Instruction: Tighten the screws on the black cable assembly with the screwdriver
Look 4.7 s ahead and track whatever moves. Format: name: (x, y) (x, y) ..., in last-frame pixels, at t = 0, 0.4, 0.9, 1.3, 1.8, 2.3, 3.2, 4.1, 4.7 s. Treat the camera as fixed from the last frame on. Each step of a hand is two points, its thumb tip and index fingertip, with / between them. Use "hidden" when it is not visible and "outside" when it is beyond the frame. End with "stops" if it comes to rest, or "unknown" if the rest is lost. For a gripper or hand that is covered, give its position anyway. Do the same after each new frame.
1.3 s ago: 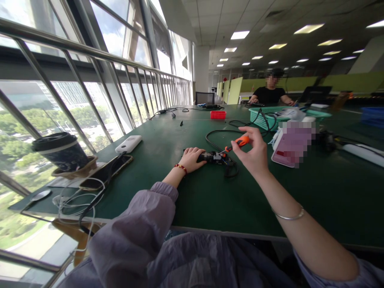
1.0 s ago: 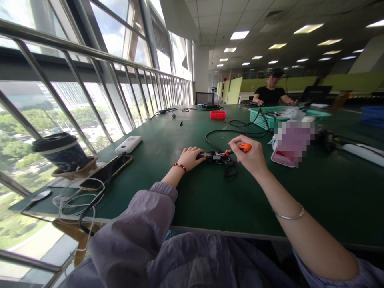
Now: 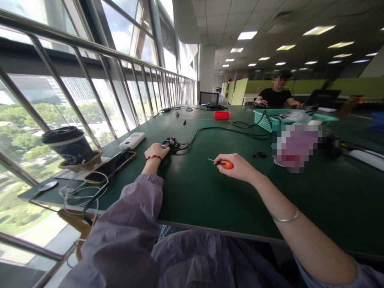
orange-handled screwdriver: (221, 163) (221, 163) (220, 163) (230, 151) (238, 148) (235, 152) (235, 153) (228, 154) (229, 154)
black cable assembly: (168, 146) (150, 141) (151, 142) (179, 143) (215, 156) stops
left hand: (170, 148)/(163, 151) (151, 145)/(146, 142) (150, 148)/(148, 142) (180, 146)/(180, 141) (211, 156)/(210, 153) (157, 152)/(166, 143) (180, 158)/(183, 161) (210, 169)/(213, 170) (213, 155)/(216, 156)
right hand: (219, 169)/(214, 167) (219, 169)/(214, 167) (218, 170)/(214, 167) (224, 154)/(224, 150) (231, 150)/(233, 146) (229, 154)/(229, 149) (233, 166)/(229, 152) (225, 158)/(223, 155) (224, 158)/(222, 155)

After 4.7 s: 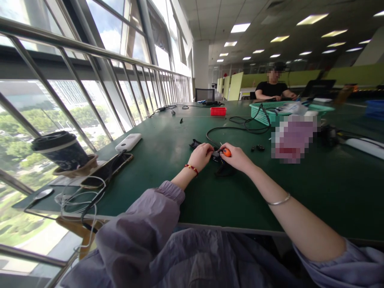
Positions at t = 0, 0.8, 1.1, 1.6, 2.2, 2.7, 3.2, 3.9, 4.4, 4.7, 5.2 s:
orange-handled screwdriver: (226, 150) (226, 151) (225, 151) (226, 151) (226, 150) (236, 141) (237, 146) (238, 145) (237, 144) (235, 142) (237, 145)
left hand: (210, 153)/(213, 153) (212, 151)/(214, 152) (211, 153)/(213, 150) (215, 155)/(219, 155) (218, 156)/(219, 156) (216, 157)/(215, 146) (214, 157)/(212, 147) (215, 157)/(211, 149) (218, 163)/(217, 145) (218, 163)/(217, 144) (217, 160)/(209, 139)
right hand: (221, 155)/(220, 152) (222, 155)/(220, 152) (222, 156)/(220, 152) (223, 157)/(219, 152) (223, 157)/(220, 152) (231, 138)/(231, 140) (233, 140)/(233, 148) (239, 137)/(235, 140) (233, 139)/(234, 138) stops

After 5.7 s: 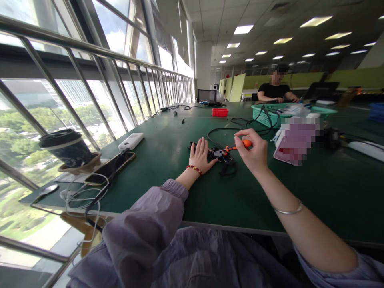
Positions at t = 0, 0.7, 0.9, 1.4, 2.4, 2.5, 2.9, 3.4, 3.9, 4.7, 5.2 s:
orange-handled screwdriver: (238, 146) (235, 140) (238, 144) (237, 144) (236, 143) (234, 140) (236, 142) (235, 141) (236, 140) (237, 145) (237, 145)
left hand: (217, 159)/(208, 141) (215, 160)/(207, 145) (214, 161)/(208, 145) (210, 159)/(209, 143) (209, 158)/(206, 141) (209, 158)/(205, 140) (210, 158)/(204, 139) (208, 158)/(205, 141) (204, 152)/(204, 145) (206, 156)/(205, 147) (206, 156)/(205, 147)
right hand: (235, 140)/(236, 138) (238, 139)/(242, 127) (236, 138)/(238, 137) (235, 139)/(238, 134) (234, 138)/(238, 132) (235, 140)/(240, 127) (235, 139)/(239, 132) (235, 139)/(240, 129) (236, 139)/(241, 128) (234, 139)/(236, 136) (234, 140)/(237, 133)

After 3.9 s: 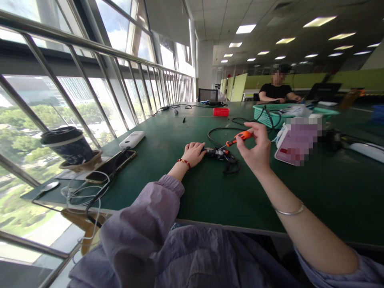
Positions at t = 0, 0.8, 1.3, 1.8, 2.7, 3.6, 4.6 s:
right hand: (238, 138)/(243, 127) (235, 138)/(238, 136) (236, 139)/(239, 132) (236, 138)/(240, 133) (238, 137)/(241, 133) (237, 139)/(242, 126) (237, 138)/(239, 135)

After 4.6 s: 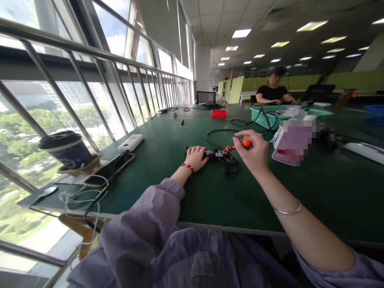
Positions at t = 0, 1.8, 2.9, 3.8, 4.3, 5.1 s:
right hand: (234, 140)/(236, 137) (237, 141)/(237, 141) (236, 139)/(238, 135) (236, 138)/(240, 129) stops

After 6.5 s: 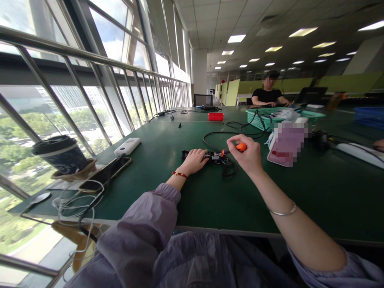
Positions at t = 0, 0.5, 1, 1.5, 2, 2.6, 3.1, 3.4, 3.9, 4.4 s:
orange-handled screwdriver: (235, 149) (237, 146) (236, 146) (234, 148) (232, 149) (212, 162) (212, 163) (212, 164) (220, 148) (233, 144)
black cable assembly: (209, 157) (208, 157) (208, 157) (208, 157) (207, 157) (178, 151) (142, 147) (145, 148) (155, 143) (218, 157)
left hand: (208, 158)/(208, 152) (208, 158)/(208, 153) (208, 159)/(208, 153) (207, 160)/(208, 153) (205, 160)/(205, 155) (179, 156)/(176, 153) (139, 153)/(136, 148) (138, 153)/(140, 147) (151, 147)/(154, 141) (218, 161)/(221, 153)
right hand: (228, 143)/(229, 142) (233, 138)/(234, 142) (232, 139)/(232, 141) (229, 143)/(230, 140) (227, 148)/(225, 144) (207, 169)/(203, 162) (211, 170)/(206, 165) (210, 171)/(206, 165) (219, 155)/(215, 152) (234, 153)/(229, 143)

